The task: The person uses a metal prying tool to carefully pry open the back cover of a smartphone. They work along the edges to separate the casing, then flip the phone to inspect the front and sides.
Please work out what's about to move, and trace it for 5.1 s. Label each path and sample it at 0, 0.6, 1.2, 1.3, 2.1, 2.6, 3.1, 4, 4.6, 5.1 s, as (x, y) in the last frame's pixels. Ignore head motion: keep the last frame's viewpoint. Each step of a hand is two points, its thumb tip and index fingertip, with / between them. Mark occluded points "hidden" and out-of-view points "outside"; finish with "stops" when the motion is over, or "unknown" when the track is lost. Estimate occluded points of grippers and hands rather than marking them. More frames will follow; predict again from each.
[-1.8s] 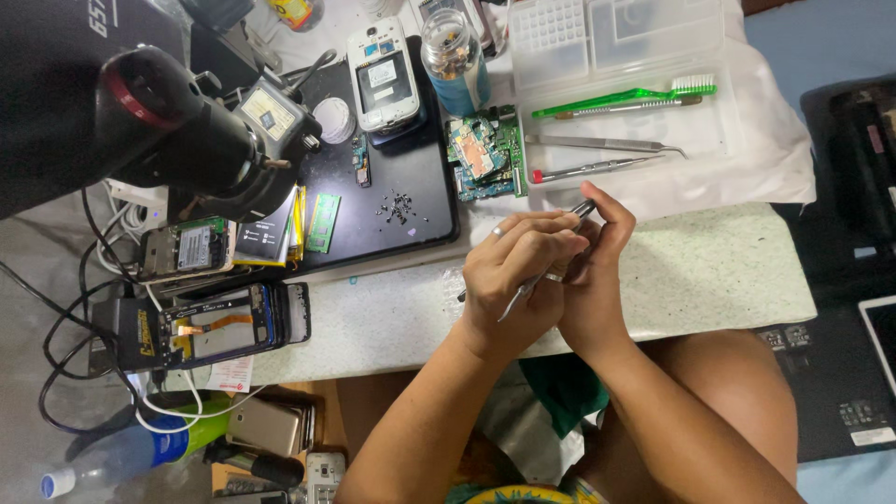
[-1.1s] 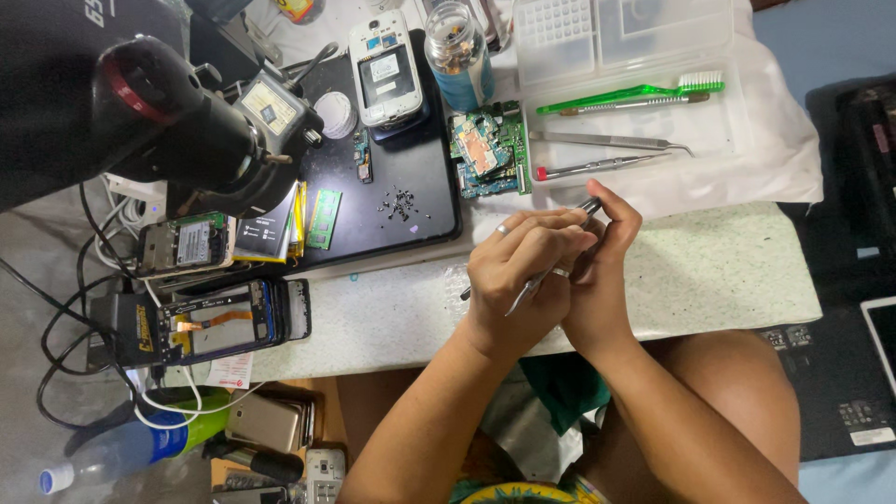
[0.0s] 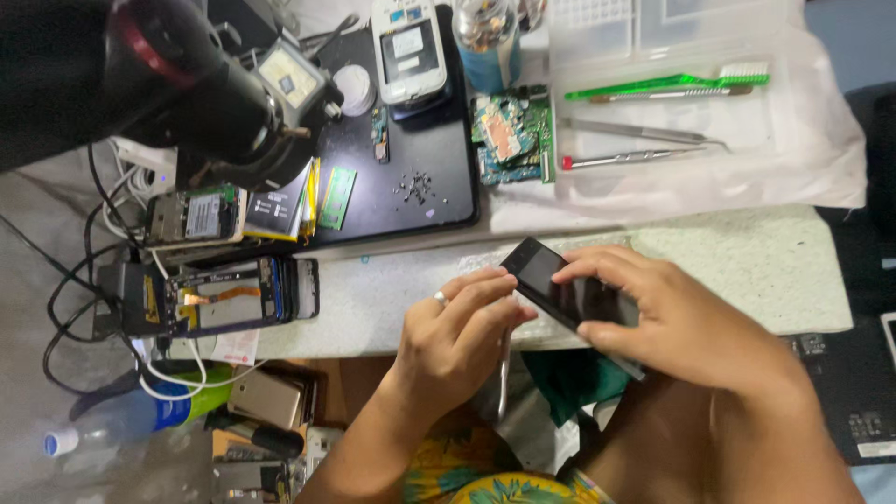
black smartphone: (571, 301) (602, 273) (597, 266) (594, 264) (608, 264) (610, 260) (604, 262) (586, 272) stops
long silver prying tool: (505, 361) (537, 246) (553, 247) (553, 243) (546, 276) (540, 277) (591, 264) (602, 284) (600, 287) (590, 288)
ribbed metal craft knife: (669, 95) (669, 95) (669, 95) (669, 95) (669, 95) (691, 95) (630, 7) (414, 302) (432, 315) (457, 301)
left hand: (531, 309)/(514, 303) (530, 257)/(512, 256) (530, 260)/(507, 262) (530, 259)/(504, 261) (599, 127)/(601, 124) (659, 88)/(654, 93) (582, 99)/(595, 67) (463, 302)/(419, 288) (483, 307)/(441, 294) (497, 295)/(463, 284)
right hand: (583, 333)/(557, 271) (542, 280)/(545, 250) (536, 273)/(542, 268) (537, 275)/(540, 268) (516, 279)/(528, 269) (517, 276)/(534, 269) (531, 272)/(539, 270) (527, 277)/(544, 282) stops

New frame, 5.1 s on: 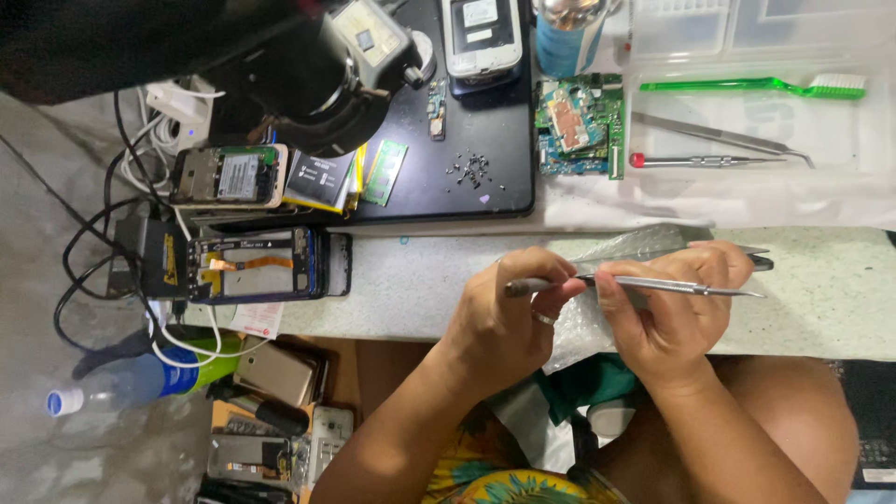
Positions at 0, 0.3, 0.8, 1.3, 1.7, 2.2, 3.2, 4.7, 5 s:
black smartphone: (672, 269) (673, 265) (671, 265) (669, 264) (668, 267) (664, 261) (665, 263) (650, 260) (647, 259)
long silver prying tool: (672, 286) (675, 279) (674, 278) (683, 266) (670, 267) (633, 295) (670, 282) (673, 301) (677, 300)
ribbed metal craft knife: (535, 286) (531, 285) (527, 289) (494, 289) (501, 297) (499, 299) (512, 300) (479, 295) (469, 306)
left hand: (575, 284)/(548, 267) (573, 280)/(547, 270) (567, 281)/(542, 276) (545, 279)/(511, 270) (553, 286)/(517, 282) (551, 290)/(516, 284) (562, 284)/(529, 280) (526, 292)/(494, 285) (513, 298)/(482, 291)
right hand: (591, 267)/(609, 271) (597, 266)/(617, 271) (605, 257)/(624, 270) (610, 255)/(625, 266) (602, 266)/(616, 271) (579, 276)/(588, 274) (588, 275)/(601, 270) (584, 282)/(594, 277) (585, 277)/(602, 277)

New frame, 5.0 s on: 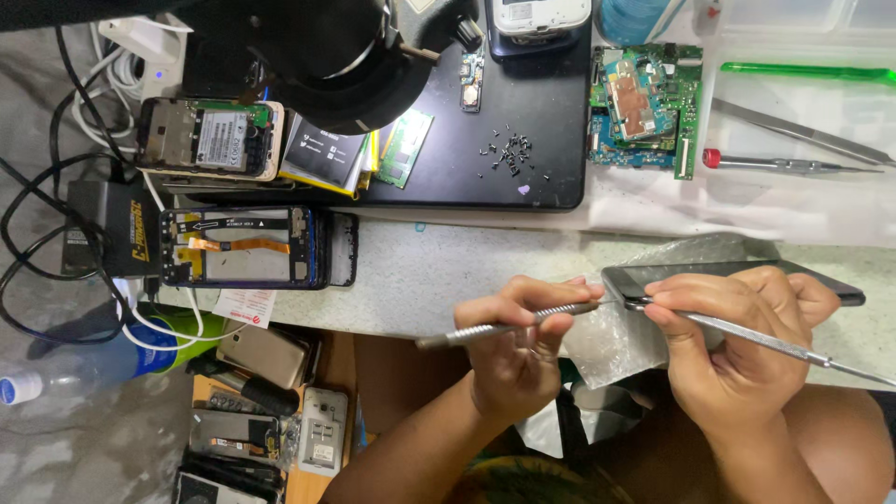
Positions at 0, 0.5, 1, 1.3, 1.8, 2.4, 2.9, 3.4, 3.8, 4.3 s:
black smartphone: (731, 286) (731, 287) (734, 288) (733, 287) (733, 289) (755, 294) (742, 295) (728, 288) stops
long silver prying tool: (767, 340) (766, 347) (770, 351) (769, 345) (771, 344) (757, 349) (740, 345) (764, 370) (762, 382) (765, 385)
ribbed metal craft knife: (510, 325) (545, 336) (574, 342) (572, 340) (545, 313) (537, 304) (499, 297) (512, 330) (524, 356) (531, 357)
left hand: (563, 319)/(528, 309) (605, 320)/(568, 311) (625, 316)/(600, 310) (623, 311)/(596, 308) (609, 299)/(571, 295) (588, 301)/(556, 298) (545, 292)/(515, 288) (578, 322)/(526, 315) (591, 330)/(547, 334) (603, 338)/(565, 340)
right hand: (647, 296)/(670, 300) (645, 301)/(667, 302) (645, 300)/(665, 301) (644, 298)/(664, 299) (645, 297)/(665, 298) (656, 307)/(672, 308) (649, 308)/(654, 307) (646, 304)/(658, 310) (647, 308)/(666, 319) (648, 314)/(667, 324)

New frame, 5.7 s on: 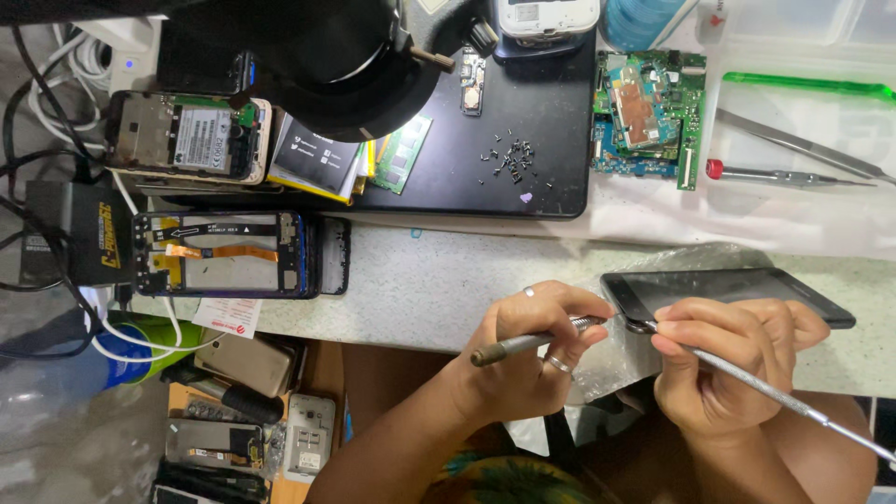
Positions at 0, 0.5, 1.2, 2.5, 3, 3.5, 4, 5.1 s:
black smartphone: (728, 300) (728, 298) (734, 292) (736, 266) (730, 263) (730, 267) (780, 298) (712, 301)
long silver prying tool: (770, 391) (771, 391) (795, 387) (779, 280) (748, 256) (741, 272) (872, 296) (756, 342)
ribbed metal craft knife: (536, 339) (563, 364) (550, 350) (525, 254) (513, 257) (482, 304) (520, 278) (488, 354)
bubble wrap sheet: (633, 323) (633, 323) (633, 323) (633, 323) (633, 323) (633, 323) (607, 298) (582, 273)
left hand: (599, 334)/(565, 340) (610, 335)/(586, 330) (612, 323)/(570, 316) (590, 260)/(545, 243) (576, 261)/(533, 246) (548, 300)/(503, 290) (559, 311)/(537, 279) (555, 341)/(537, 334)
right hand: (648, 324)/(677, 324) (644, 325)/(675, 323) (692, 311)/(705, 320) (658, 266)/(671, 268) (642, 254)/(655, 261) (639, 264)/(653, 277) (767, 275)/(802, 280) (637, 310)/(651, 316)

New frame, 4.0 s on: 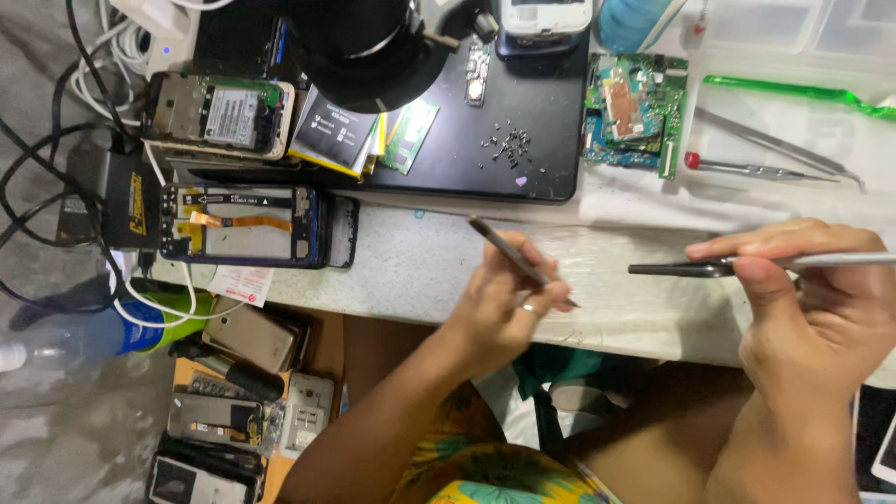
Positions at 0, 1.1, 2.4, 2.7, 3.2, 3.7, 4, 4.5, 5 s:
black smartphone: (749, 266) (693, 277) (691, 273) (690, 272) (690, 268) (689, 269) (686, 265) (685, 268) (698, 272)
long silver prying tool: (826, 260) (732, 313) (725, 326) (724, 325) (720, 315) (717, 308) (719, 307) (718, 307) (709, 309)
ribbed metal craft knife: (519, 260) (488, 325) (542, 341) (544, 338) (530, 326) (520, 315) (498, 334) (581, 258) (593, 267)
bubble wrap sheet: (599, 277) (576, 259) stops
left hand: (555, 292)/(535, 261) (550, 314)/(533, 305) (566, 318)/(577, 303) (569, 314)/(577, 301) (583, 301)/(569, 297) (580, 295)/(561, 289) (557, 313)/(547, 308) (570, 287)/(574, 260) (566, 292)/(565, 274)
right hand: (738, 246)/(768, 249) (626, 287)/(638, 292) (618, 292)/(633, 292) (618, 291)/(630, 293) (617, 287)/(627, 291) (618, 282)/(627, 288) (615, 275)/(625, 287) (613, 280)/(626, 289) (614, 288)/(626, 290)

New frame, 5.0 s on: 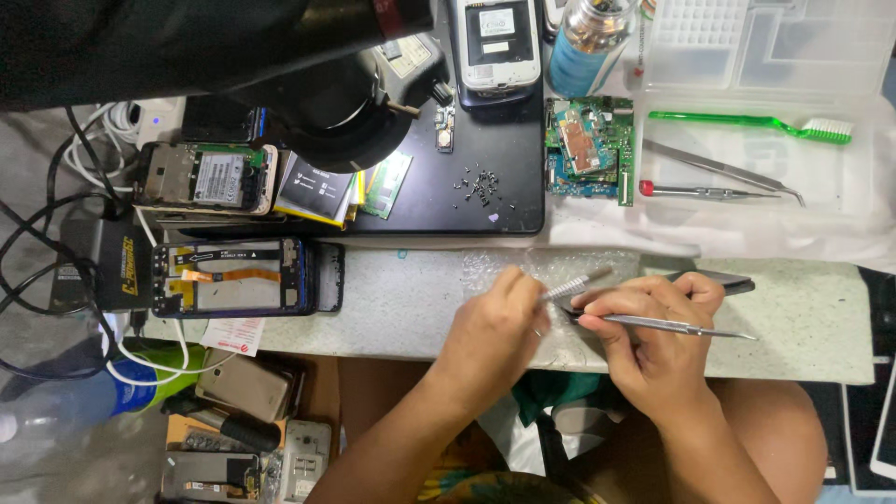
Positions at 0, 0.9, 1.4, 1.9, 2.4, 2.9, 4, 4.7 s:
black smartphone: (655, 291) (656, 294) (652, 308) (638, 307) stops
long silver prying tool: (669, 325) (668, 335) (679, 391) (670, 406) (672, 406) (672, 407) (670, 408) (670, 378)
ribbed metal craft knife: (563, 291) (565, 298) (520, 262) (420, 309) (470, 394) (490, 417) (517, 423) (495, 413)
left hand: (540, 316)/(538, 300) (553, 316)/(541, 311) (528, 277)/(508, 287) (423, 309)/(466, 318) (517, 375)/(502, 364) (529, 381)/(524, 375) (540, 400)/(540, 380) (537, 384)/(526, 378)
right hand: (583, 310)/(593, 312) (585, 315)/(592, 316) (588, 338)/(598, 340) (578, 352)/(598, 347) (577, 343)/(601, 347) (580, 342)/(601, 346) (586, 350)/(602, 349) (583, 333)/(601, 329)

